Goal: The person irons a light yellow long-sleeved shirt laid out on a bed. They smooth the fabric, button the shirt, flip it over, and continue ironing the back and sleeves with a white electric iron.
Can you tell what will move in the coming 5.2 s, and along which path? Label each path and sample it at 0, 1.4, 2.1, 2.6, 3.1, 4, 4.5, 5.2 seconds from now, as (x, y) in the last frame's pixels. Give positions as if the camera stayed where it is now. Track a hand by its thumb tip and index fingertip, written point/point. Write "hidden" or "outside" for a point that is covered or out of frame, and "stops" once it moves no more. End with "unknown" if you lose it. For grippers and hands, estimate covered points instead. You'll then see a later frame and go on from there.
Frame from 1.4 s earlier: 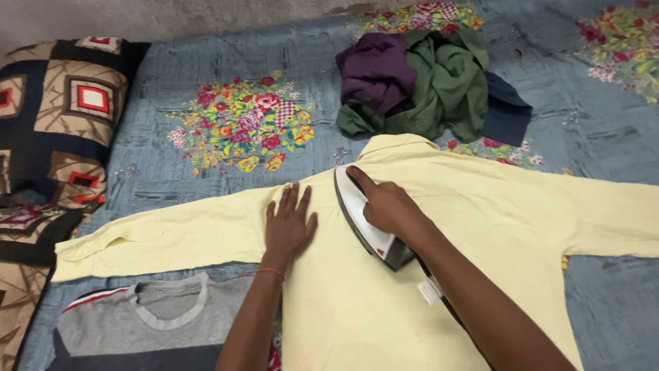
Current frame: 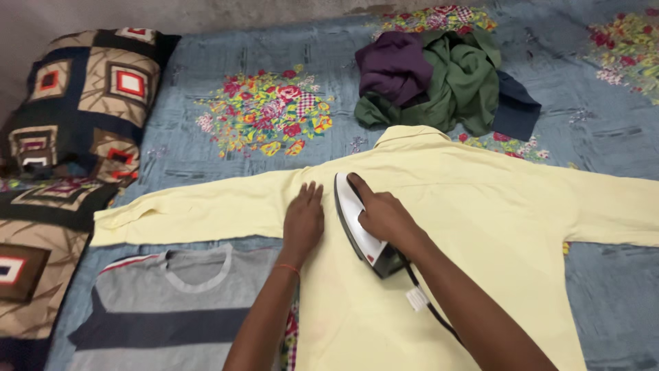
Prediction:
white electric iron: (369, 225) (412, 251) (450, 262) (458, 253) (502, 261) (536, 299) (406, 334) (451, 303)
left hand: (317, 209)/(318, 186) (323, 243)/(321, 212) (402, 244)/(395, 212) (423, 253)/(415, 218) (436, 257)/(425, 218) (447, 302)/(435, 265) (360, 300)/(346, 269) (357, 308)/(344, 274)
right hand: (366, 215)/(354, 173) (417, 241)/(400, 196) (455, 255)/(444, 206) (466, 245)/(453, 199) (509, 256)/(505, 206) (542, 290)/(525, 234) (413, 321)/(385, 275) (459, 297)/(443, 247)

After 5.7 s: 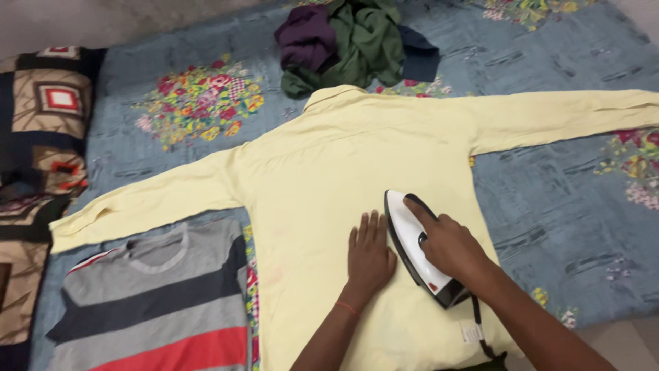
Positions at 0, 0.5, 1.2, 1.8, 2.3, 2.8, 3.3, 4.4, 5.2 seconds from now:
white electric iron: (423, 248) (455, 251) (507, 263) (423, 288) (403, 282) (360, 263) (311, 247) (280, 260) (298, 317)
left hand: (388, 250)/(380, 216) (413, 252)/(406, 217) (413, 252)/(403, 221) (367, 265)/(354, 236) (319, 259)/(298, 232) (292, 241)/(275, 220) (277, 246)/(259, 225) (276, 311)/(277, 285) outside/(262, 360)
right hand: (426, 242)/(408, 198) (458, 247)/(445, 199) (514, 259)/(507, 209) (431, 284)/(404, 235) (410, 276)/(379, 229) (366, 260)/(338, 218) (315, 241)/(286, 205) (278, 252)/(245, 222) (304, 309)/(268, 273)

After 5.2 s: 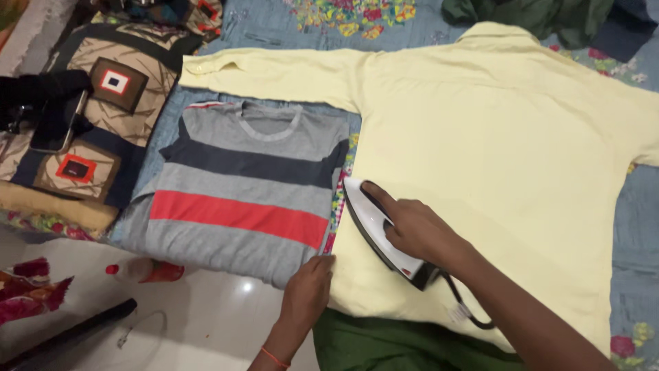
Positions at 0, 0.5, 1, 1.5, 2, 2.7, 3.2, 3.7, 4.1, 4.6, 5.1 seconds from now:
white electric iron: (387, 233) (368, 265) (401, 317) (443, 270) (502, 269) (541, 288) (577, 305) (635, 341) (576, 241) (582, 166) (642, 124)
left hand: (327, 273)/(331, 257) (300, 237)/(299, 218) (353, 211)/(353, 194) (402, 256)/(401, 222) (414, 264)/(406, 224) (490, 282)/(503, 240) (501, 294)/(524, 256) (529, 321)/(547, 278) (509, 205)/(518, 172) (517, 183)/(527, 147) (570, 148)/(585, 108)
right hand: (395, 229)/(371, 183) (374, 267)/(343, 222) (422, 334)/(398, 269) (446, 278)/(447, 220) (499, 267)/(518, 219) (540, 296)/(565, 238) (576, 313)/(611, 263) (630, 342)/outside (583, 243)/(605, 186) (590, 159)/(617, 111) (655, 116)/outside

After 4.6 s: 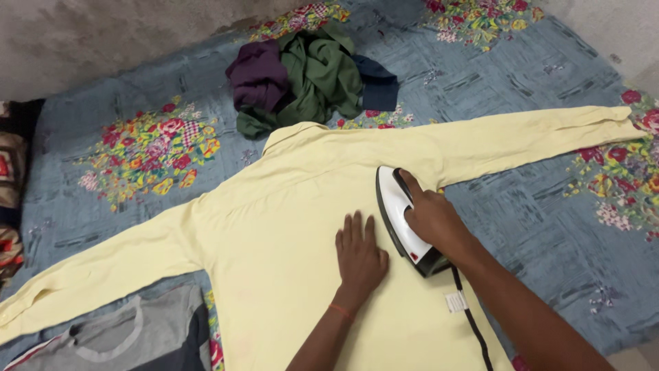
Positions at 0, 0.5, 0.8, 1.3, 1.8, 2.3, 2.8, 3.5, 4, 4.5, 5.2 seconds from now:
white electric iron: (410, 221) (430, 166) (452, 175) (493, 154) (551, 152) (453, 164) (259, 232) (202, 241) (138, 245) (109, 258) (200, 217)
left hand: (379, 251)/(368, 217) (400, 200)/(391, 166) (418, 180)/(410, 147) (460, 185)/(459, 147) (490, 181)/(492, 148) (389, 189)/(384, 157) (214, 231)/(194, 212) (148, 245)/(113, 237) (118, 254)/(99, 241) (91, 274)/(60, 264) (163, 239)/(147, 216)
right hand: (411, 213)/(406, 169) (434, 157)/(431, 115) (456, 170)/(453, 127) (499, 149)/(505, 104) (560, 146)/(576, 102) (455, 159)/(445, 112) (259, 222)/(231, 189) (201, 235)/(161, 209) (137, 240)/(89, 225) (101, 249)/(47, 239) (200, 207)/(165, 182)

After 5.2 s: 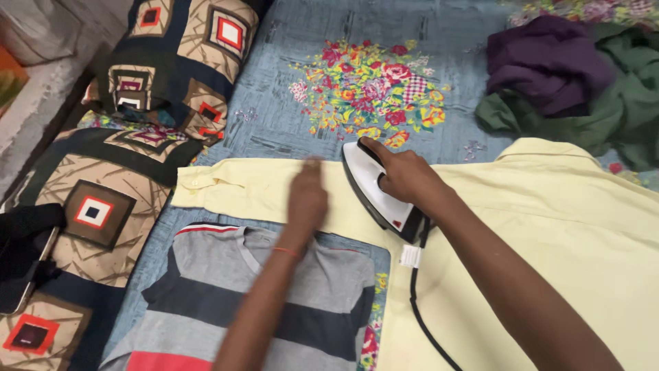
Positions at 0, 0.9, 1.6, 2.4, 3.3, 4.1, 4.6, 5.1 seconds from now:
white electric iron: (381, 191) (504, 238) (601, 248) outside outside outside outside outside
left hand: (319, 186)/(317, 158) (426, 221)/(423, 186) (489, 232)/(484, 191) outside outside outside outside (484, 232)/(484, 207)
right hand: (386, 180)/(364, 137) (504, 225)/(490, 175) (596, 235)/(599, 181) outside outside outside outside (605, 308)/(614, 291)

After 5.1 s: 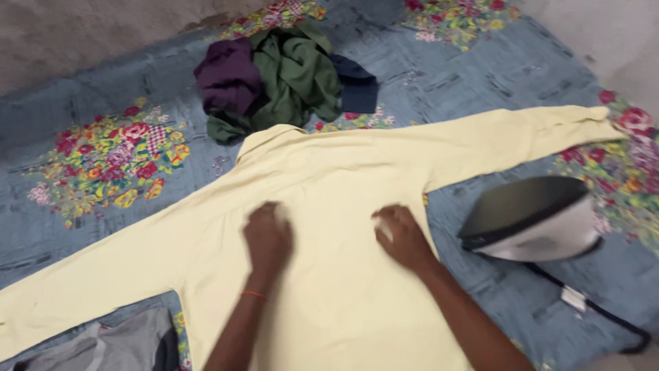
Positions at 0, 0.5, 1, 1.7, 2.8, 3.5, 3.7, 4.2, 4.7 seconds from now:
light yellow long-sleeved shirt: (314, 258) (317, 247) (319, 248) (342, 237) (230, 226) (292, 238) (292, 241) (292, 241) (281, 234)
left hand: (287, 221)/(275, 202) (210, 205)/(198, 206) (334, 202)/(307, 157) (289, 243)/(290, 215) (38, 228)/(35, 183) (211, 247)/(179, 252) (246, 263)/(217, 257) (256, 269)/(234, 242) (66, 256)/(64, 251)
right hand: (379, 231)/(376, 217) (383, 159)/(395, 143) (315, 124)/(302, 116) (366, 202)/(358, 193) (351, 140)/(345, 121) (359, 188)/(389, 159) (352, 208)/(362, 175) (330, 254)/(340, 230) (182, 205)/(179, 199)

